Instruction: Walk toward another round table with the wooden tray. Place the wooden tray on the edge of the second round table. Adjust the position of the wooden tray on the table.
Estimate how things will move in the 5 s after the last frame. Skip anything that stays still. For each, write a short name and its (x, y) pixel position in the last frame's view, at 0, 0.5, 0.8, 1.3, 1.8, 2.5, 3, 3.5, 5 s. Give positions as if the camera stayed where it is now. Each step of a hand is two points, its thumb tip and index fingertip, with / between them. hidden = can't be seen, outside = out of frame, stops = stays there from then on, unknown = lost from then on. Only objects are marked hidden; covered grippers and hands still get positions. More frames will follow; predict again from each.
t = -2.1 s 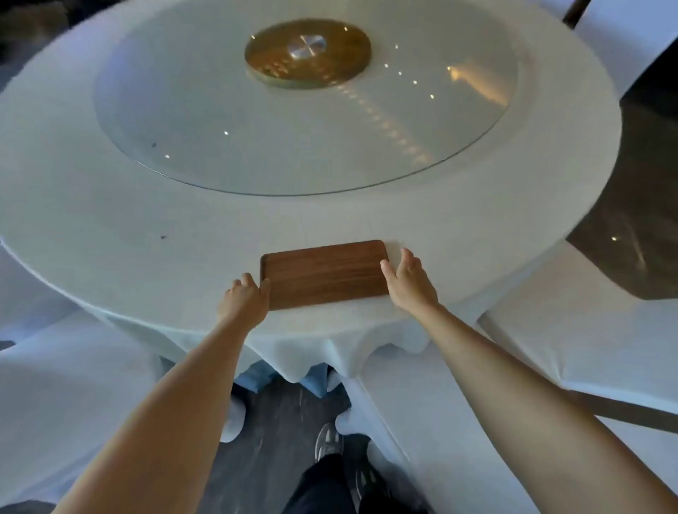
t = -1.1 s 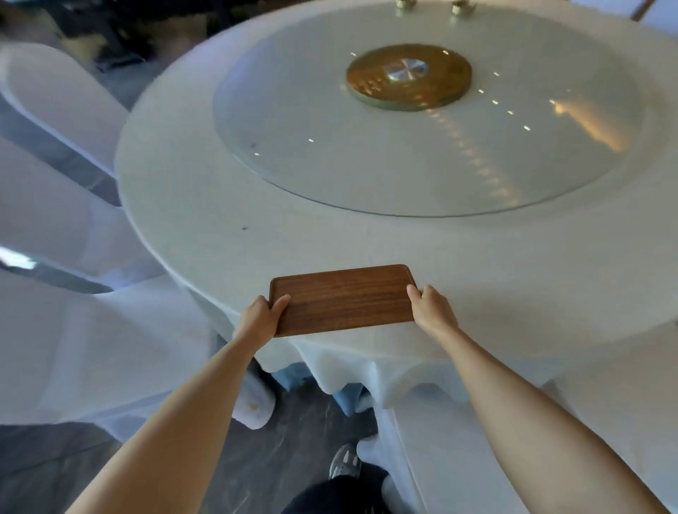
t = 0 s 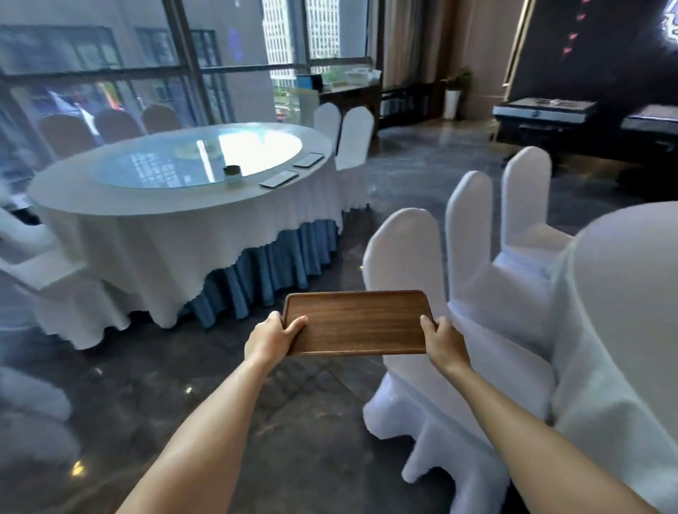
brown wooden tray: (358, 323) (263, 252) (251, 208) (259, 181) (272, 168) (280, 176) (278, 178) (278, 178) (281, 172)
left hand: (303, 314)/(282, 331) (224, 250)/(211, 265) (219, 208)/(208, 219) (236, 180)/(229, 189) (254, 168)/(248, 178) (264, 180)/(262, 188) (263, 182)/(261, 189) (262, 181)/(261, 189) (297, 163)/(295, 170)
right hand: (423, 314)/(424, 332) (310, 239)/(316, 250) (287, 198)/(293, 208) (287, 173)/(292, 182) (295, 160)/(299, 168) (294, 166)/(297, 172) (292, 168)/(294, 173) (292, 169)/(294, 173) (316, 152)/(319, 156)

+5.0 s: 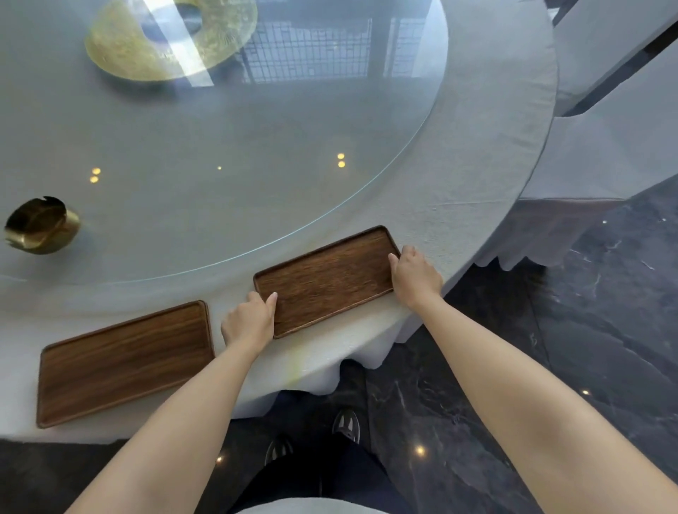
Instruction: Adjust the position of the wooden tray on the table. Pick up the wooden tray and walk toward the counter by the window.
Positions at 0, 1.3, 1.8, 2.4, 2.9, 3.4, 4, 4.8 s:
dark brown wooden tray: (327, 281) (130, 356) (127, 362) (133, 359) (150, 348) (373, 307) outside outside
left hand: (271, 289)/(253, 303) (25, 372)/(35, 383) (28, 374)/(37, 384) (44, 368)/(57, 389) (67, 347)/(80, 368) (301, 263)/(290, 280) outside outside
right hand: (393, 251)/(404, 256) (206, 312)/(229, 322) (197, 326)/(222, 334) (200, 323)/(219, 344) (216, 319)/(232, 344) (465, 320)/(454, 350) outside outside

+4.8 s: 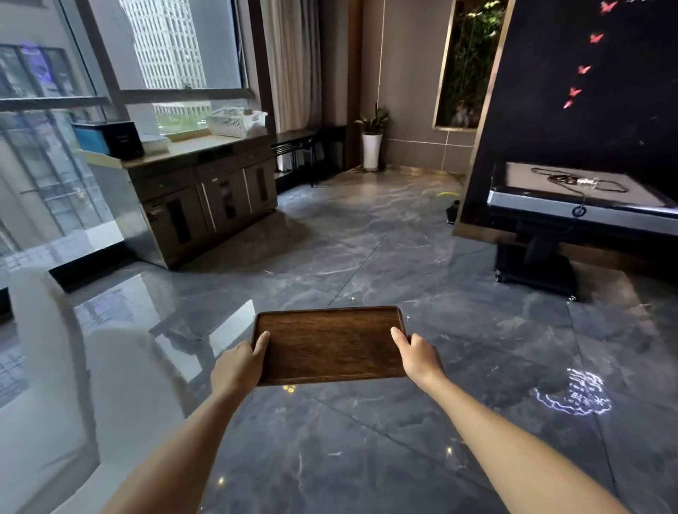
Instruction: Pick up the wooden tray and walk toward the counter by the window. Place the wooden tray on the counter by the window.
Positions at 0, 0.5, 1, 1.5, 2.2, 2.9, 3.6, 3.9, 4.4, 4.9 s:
dark brown wooden tray: (329, 346) (333, 224) (305, 172) (282, 149) (246, 135) (214, 130) (187, 136) (183, 139) stops
left hand: (264, 331)/(255, 364) (295, 217)/(291, 237) (278, 168)/(275, 183) (262, 146)/(259, 158) (230, 132)/(228, 141) (200, 128)/(199, 136) (173, 135)/(174, 143) (170, 139)/(170, 146) stops
right hand: (395, 326)/(403, 350) (369, 210)/(374, 226) (329, 162)/(333, 171) (300, 143)/(303, 149) (260, 129)/(262, 135) (224, 126)/(228, 130) (198, 133)/(202, 135) (192, 135)/(196, 138) stops

